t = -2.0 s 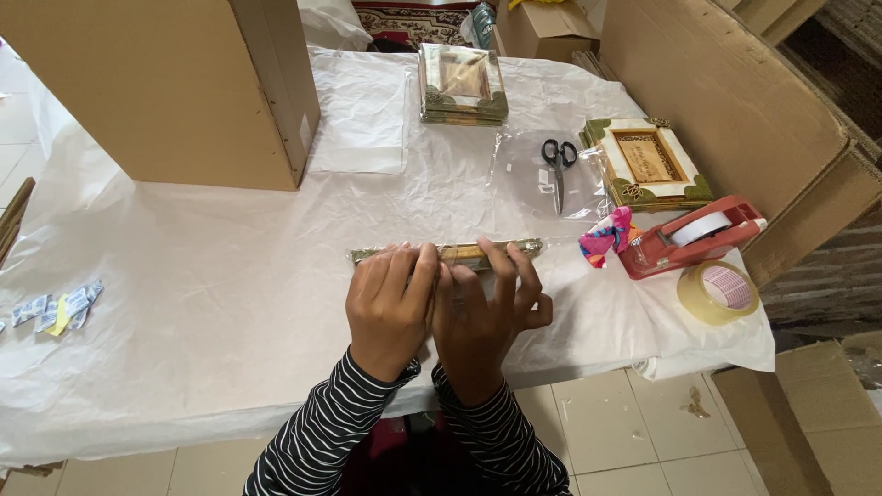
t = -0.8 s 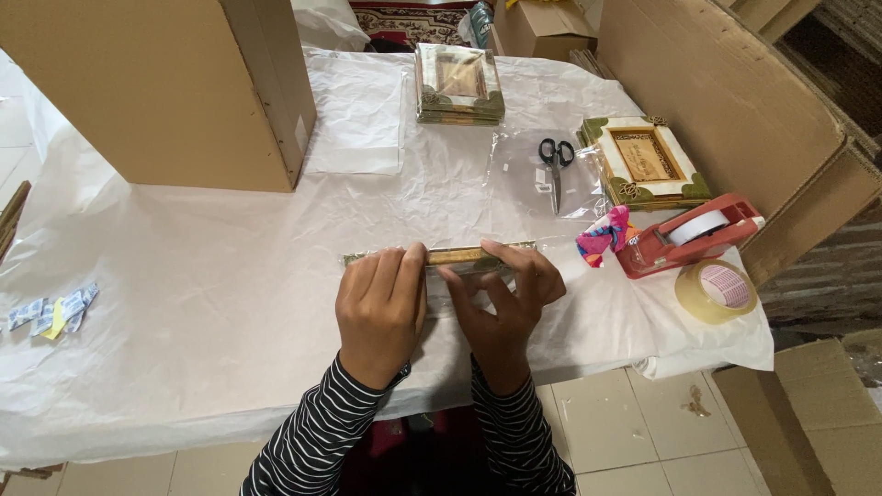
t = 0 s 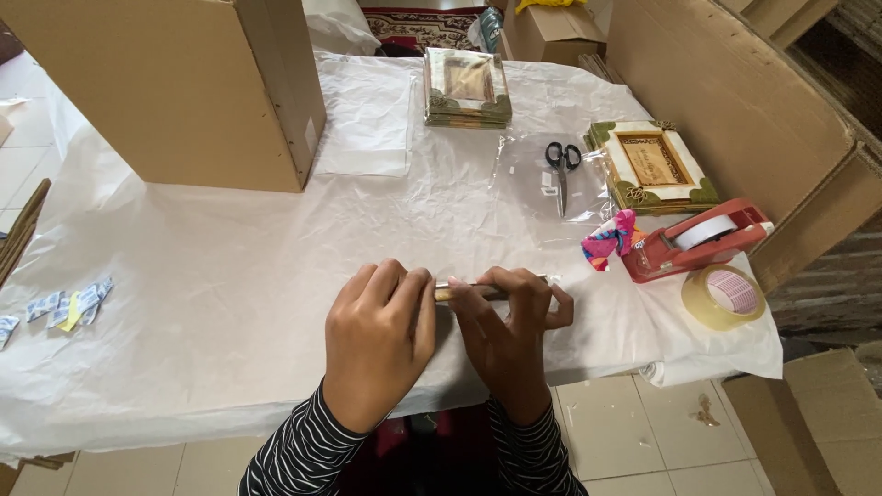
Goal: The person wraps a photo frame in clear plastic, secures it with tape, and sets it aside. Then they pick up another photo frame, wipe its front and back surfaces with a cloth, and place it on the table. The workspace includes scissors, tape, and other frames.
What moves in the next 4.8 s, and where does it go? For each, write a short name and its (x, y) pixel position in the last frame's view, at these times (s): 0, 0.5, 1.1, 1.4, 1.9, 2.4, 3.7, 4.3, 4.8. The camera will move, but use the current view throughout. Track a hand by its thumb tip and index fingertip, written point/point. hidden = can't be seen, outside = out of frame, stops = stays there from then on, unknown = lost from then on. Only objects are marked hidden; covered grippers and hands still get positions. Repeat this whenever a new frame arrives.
plastic-wrapped photo frame with green corners: (444, 293) (444, 304) (439, 330) (435, 334) (437, 331) (436, 337) (416, 208) (428, 64) (455, 60)
left hand: (428, 282)/(426, 282) (430, 287)/(425, 295) (417, 322)/(398, 347) (424, 353)/(406, 373) (431, 382)/(443, 357) (432, 394)/(441, 378) (379, 186)/(372, 181) (409, 102)/(408, 110) (399, 129)/(413, 134)
right hand: (459, 292)/(451, 281) (455, 301)/(440, 289) (444, 339)/(434, 333) (450, 360)/(438, 358) (465, 363)/(454, 356) (462, 394)/(450, 380) (461, 237)/(462, 228) (484, 74)/(479, 81) (462, 89)/(463, 91)

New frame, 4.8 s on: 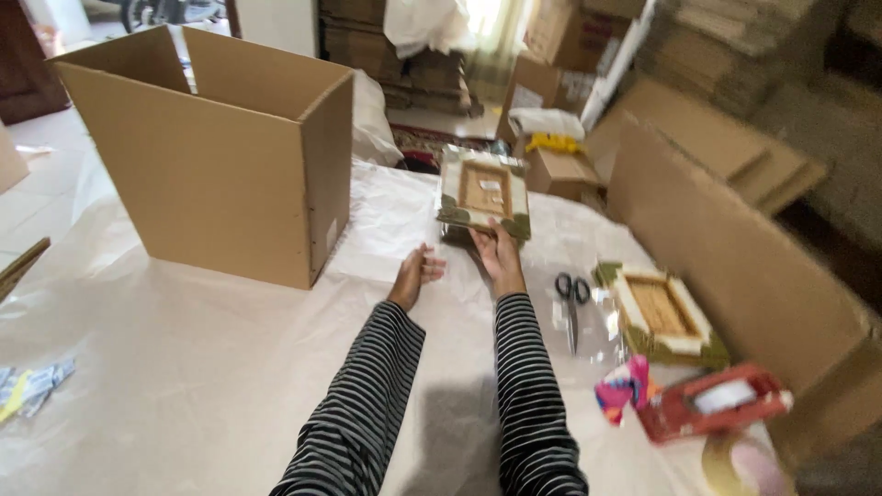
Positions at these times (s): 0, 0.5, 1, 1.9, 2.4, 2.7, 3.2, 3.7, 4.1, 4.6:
Aloha Hawaii photo frame with green corners: (659, 309) (659, 309) (659, 309) (659, 309) (663, 308) (665, 307) (656, 281) (607, 205) (519, 232) (478, 265)
left hand: (423, 243)/(434, 249) (433, 247)/(440, 257) (429, 252)/(439, 259) (427, 253)/(437, 263) (427, 252)/(437, 262) (427, 252)/(438, 260) (427, 251)/(437, 261) (440, 222)/(463, 230) (424, 218)/(416, 229) (394, 299)/(398, 288)
right hand: (487, 216)/(486, 218) (494, 212)/(499, 220) (516, 218)/(512, 233) (618, 310)/(634, 299) (622, 313)/(639, 296) (625, 315)/(647, 296) (634, 303)/(659, 281) (591, 267)/(614, 245) (532, 311)/(529, 290) (508, 300)/(547, 262)

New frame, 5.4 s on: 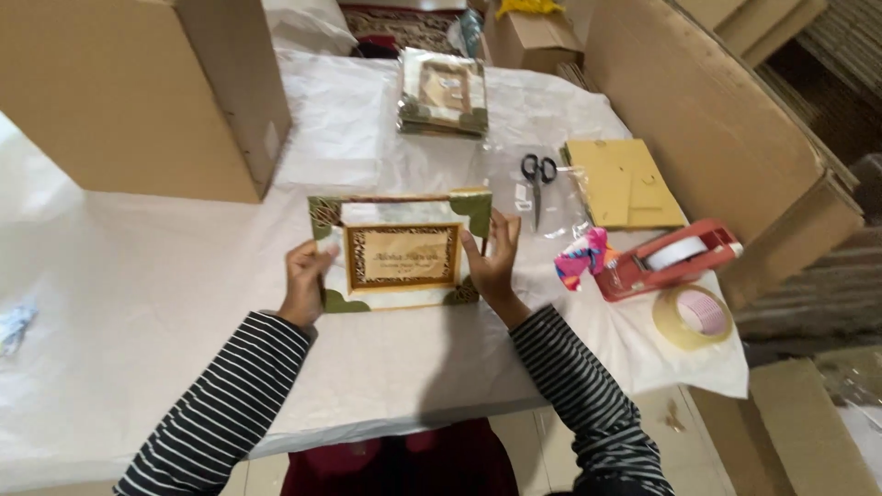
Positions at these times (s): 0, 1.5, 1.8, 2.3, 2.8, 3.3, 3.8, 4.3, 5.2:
Aloha Hawaii photo frame with green corners: (401, 252) (407, 252) (405, 253) (413, 236) (439, 276) (406, 236) (424, 254) (430, 235) (408, 223)
left hand: (344, 243)/(346, 245) (339, 252)/(334, 220) (329, 249)/(311, 212) (357, 237)/(357, 244) (345, 299)/(348, 283) (323, 259)/(332, 240) (329, 280)/(341, 254) (361, 266)/(347, 260) (364, 257)/(322, 199)
right hand: (460, 232)/(484, 208) (474, 236)/(484, 207) (449, 248)/(516, 204) (473, 222)/(477, 215) (510, 255)/(523, 236) (494, 239)/(505, 237) (506, 257)/(528, 247) (494, 220)/(513, 195) (467, 272)/(475, 268)

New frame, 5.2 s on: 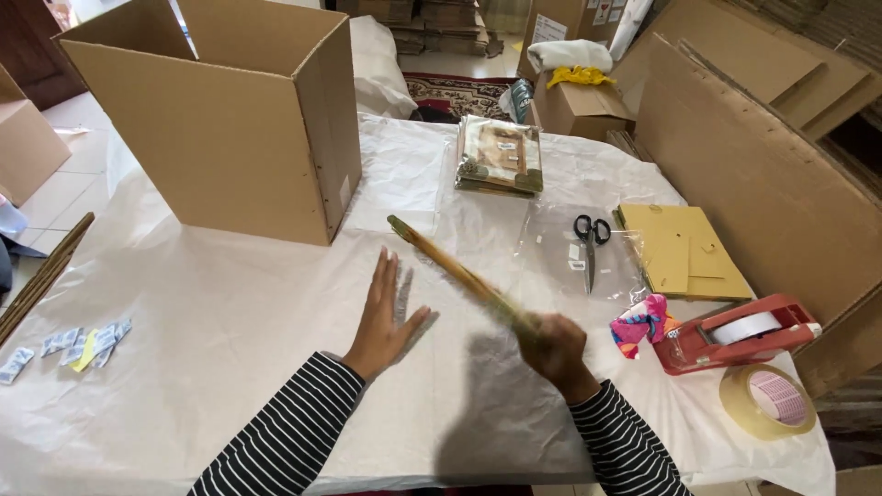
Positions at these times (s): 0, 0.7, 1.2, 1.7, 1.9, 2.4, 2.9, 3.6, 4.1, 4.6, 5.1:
Aloha Hawaii photo frame with green corners: (466, 278) (456, 301) (478, 288) (472, 292) (463, 293) (446, 304) stops
pink and blue patterned cloth: (639, 324) (639, 324) (639, 324) (639, 324) (639, 324) (639, 324) (645, 299) (527, 243) (377, 259) (399, 269) (472, 234)
left hand: (427, 307)/(394, 251) (396, 294)/(407, 271) (376, 300)/(372, 245) (417, 301)/(417, 293) (408, 295)/(407, 290) (382, 289)/(382, 300) (382, 285)/(384, 293) stops
right hand: (520, 330)/(528, 327) (472, 370)/(469, 381) (535, 321)/(548, 318) (524, 285)/(538, 277) (516, 289)/(532, 276) (529, 291)/(546, 274) (625, 310)/(638, 300) (558, 233)/(544, 226) (384, 268)/(388, 240) (394, 264)/(404, 251) (477, 218)/(482, 227)

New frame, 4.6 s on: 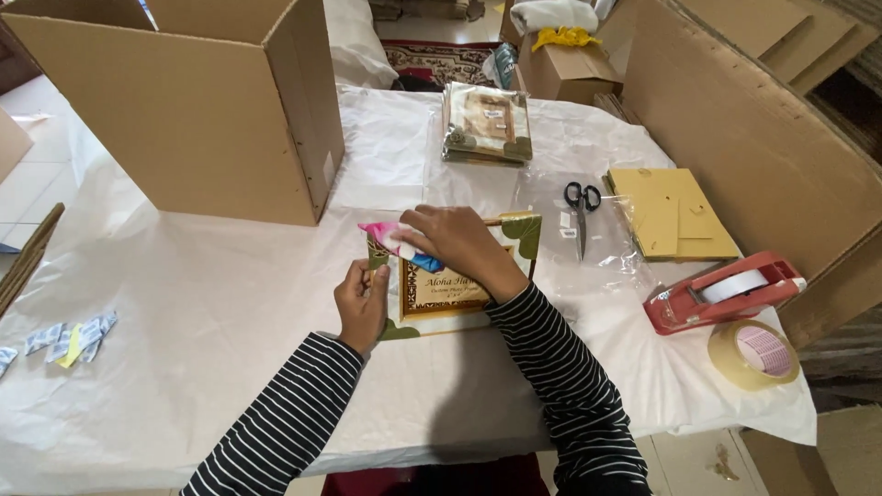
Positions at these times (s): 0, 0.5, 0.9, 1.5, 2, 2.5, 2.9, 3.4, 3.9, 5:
pink and blue patterned cloth: (400, 242) (474, 203) (450, 236) (489, 210) (483, 213) (409, 226) (366, 243) (487, 197) hidden (489, 197)
right hand: (393, 238)/(402, 224) (477, 186)/(482, 196) (434, 209)/(452, 220) (479, 180)/(496, 189) (474, 180)/(492, 203) (389, 226)/(399, 218) (371, 245)/(357, 228) (498, 195)/(483, 204) (460, 196)/(480, 222) (483, 169)/(499, 204)

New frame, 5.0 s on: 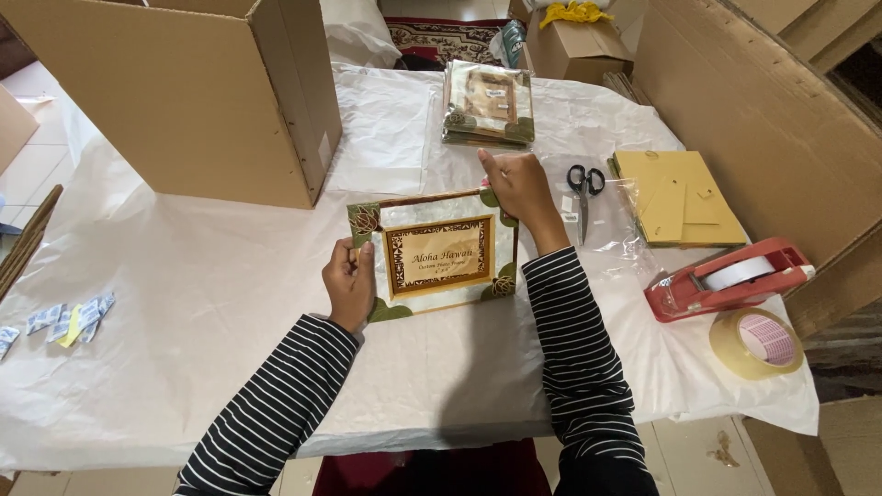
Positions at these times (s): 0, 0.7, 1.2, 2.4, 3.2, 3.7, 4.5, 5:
pink and blue patterned cloth: (487, 183) hidden hidden hidden hidden hidden (419, 267) (435, 259)
right hand: (482, 154)/(498, 191) (374, 249)/(389, 244) (393, 236)/(394, 232) (417, 255)/(412, 248) (410, 285)/(411, 293) (409, 260)/(398, 255) (435, 265)/(427, 260) (446, 259)/(445, 254)

